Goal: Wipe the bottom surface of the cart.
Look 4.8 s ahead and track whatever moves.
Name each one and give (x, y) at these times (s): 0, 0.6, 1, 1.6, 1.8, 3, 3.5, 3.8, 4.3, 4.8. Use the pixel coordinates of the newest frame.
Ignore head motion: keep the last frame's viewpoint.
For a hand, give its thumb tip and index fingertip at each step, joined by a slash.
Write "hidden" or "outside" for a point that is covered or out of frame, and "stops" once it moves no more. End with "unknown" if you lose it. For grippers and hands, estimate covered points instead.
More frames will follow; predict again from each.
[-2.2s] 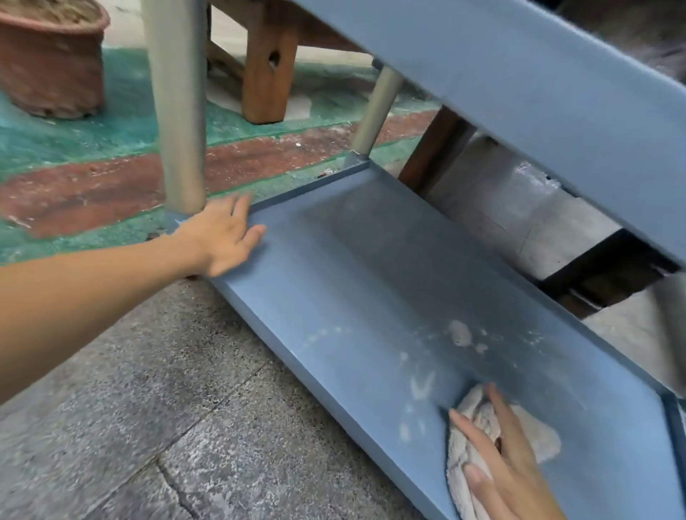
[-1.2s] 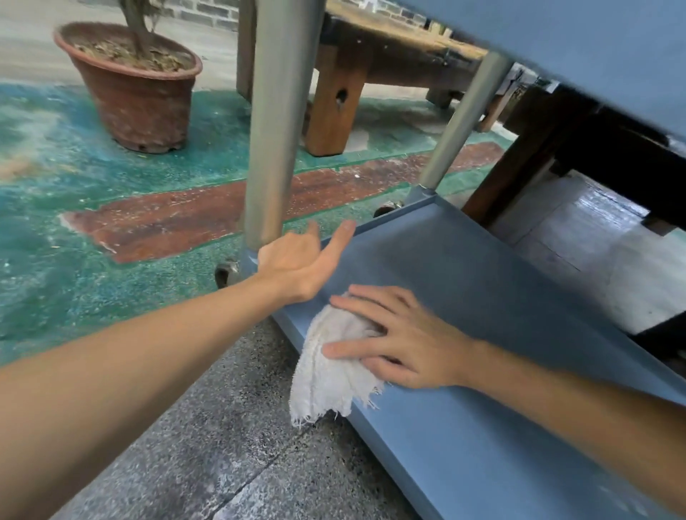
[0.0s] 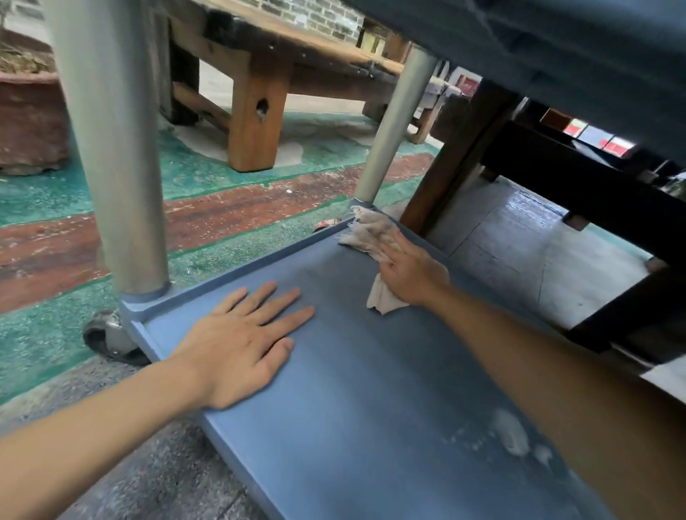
frayed white cloth: (381, 255) (467, 303) (540, 370) outside outside outside (545, 464) (481, 413) (386, 337) (326, 368)
left hand: (293, 334)/(317, 298) (304, 342)/(317, 310) (428, 448)/(414, 409) (460, 453)/(423, 414) (463, 455)/(427, 416) (445, 456)/(420, 394) (424, 424)/(420, 392) unknown
right hand: (384, 259)/(379, 237) (455, 312)/(470, 296) (523, 365)/(531, 338) outside outside outside (544, 353)/(529, 366) unknown

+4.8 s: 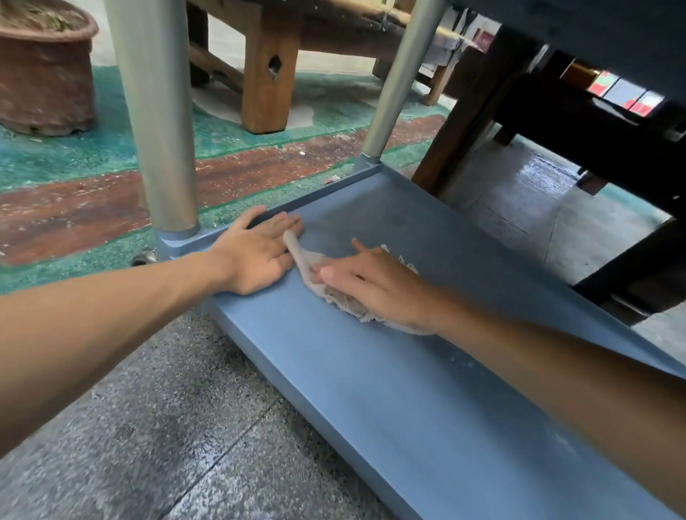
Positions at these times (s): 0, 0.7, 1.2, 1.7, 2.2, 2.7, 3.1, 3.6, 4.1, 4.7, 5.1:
frayed white cloth: (348, 297) (415, 348) (572, 383) outside outside outside (515, 365) (426, 352) (316, 335) (456, 508) outside
left hand: (294, 248)/(302, 220) (398, 342)/(395, 291) (411, 355)/(420, 310) (411, 355)/(420, 311) (411, 355)/(419, 312) (412, 356)/(419, 311) (425, 359)/(409, 290) (396, 298)/(379, 249) (310, 294)/(309, 256) outside/(398, 439) outside
right hand: (325, 269)/(331, 295) (416, 351)/(418, 301) (574, 388)/(561, 355) outside outside (630, 460)/(662, 462) (482, 304)/(516, 277) unknown

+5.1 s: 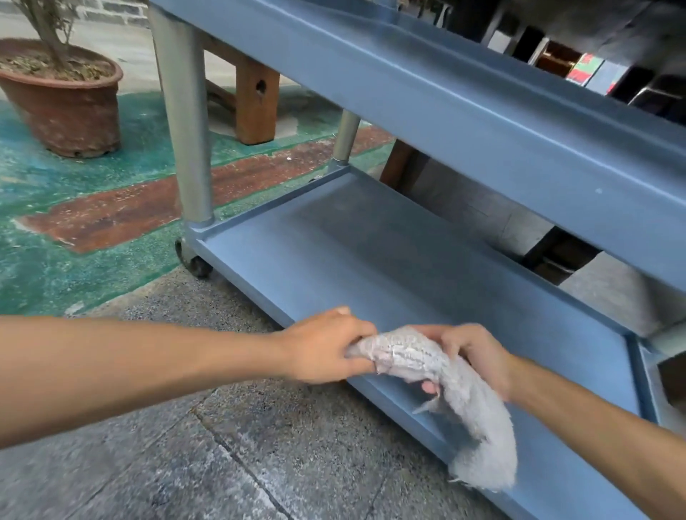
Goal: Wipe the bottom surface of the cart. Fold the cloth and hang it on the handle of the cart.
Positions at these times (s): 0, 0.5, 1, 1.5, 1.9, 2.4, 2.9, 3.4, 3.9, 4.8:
frayed white cloth: (450, 386) (252, 312) hidden hidden hidden hidden hidden hidden hidden hidden
left hand: (381, 367)/(365, 360) (242, 200)/(219, 238) unknown
right hand: (441, 366)/(389, 351) (268, 309)/(243, 339) unknown

